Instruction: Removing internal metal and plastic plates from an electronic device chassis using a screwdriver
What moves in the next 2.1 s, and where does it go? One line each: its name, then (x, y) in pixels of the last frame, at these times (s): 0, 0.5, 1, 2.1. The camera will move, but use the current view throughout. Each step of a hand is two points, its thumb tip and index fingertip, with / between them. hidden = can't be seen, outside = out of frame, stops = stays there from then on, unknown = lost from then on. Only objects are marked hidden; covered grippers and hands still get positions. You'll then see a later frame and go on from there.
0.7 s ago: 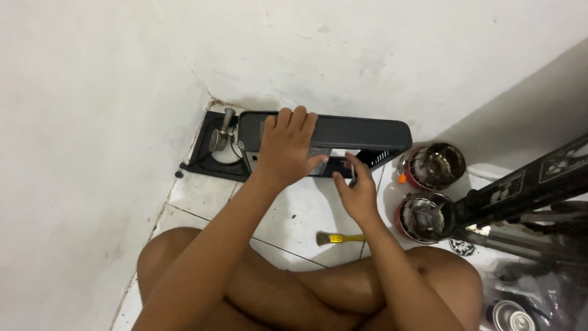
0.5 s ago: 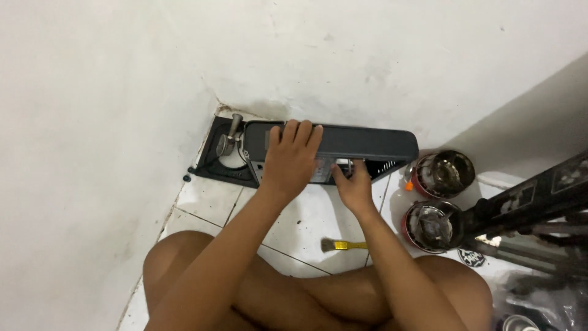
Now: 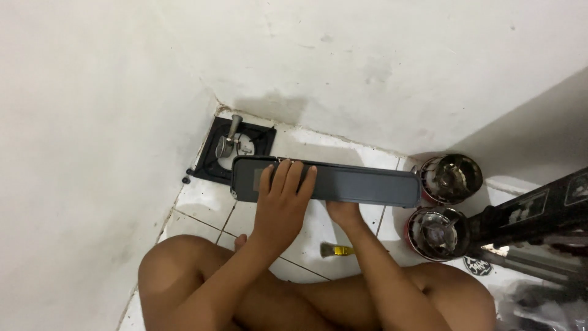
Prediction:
dark grey metal device chassis: (326, 183) (328, 191) (333, 168) (360, 166)
left hand: (302, 183)/(315, 170) (300, 192)/(315, 179) (303, 169)/(319, 140) (304, 151)/(338, 125)
right hand: (324, 183)/(318, 176) (320, 188)/(313, 187) (334, 191)/(334, 199) (348, 184)/(345, 183)

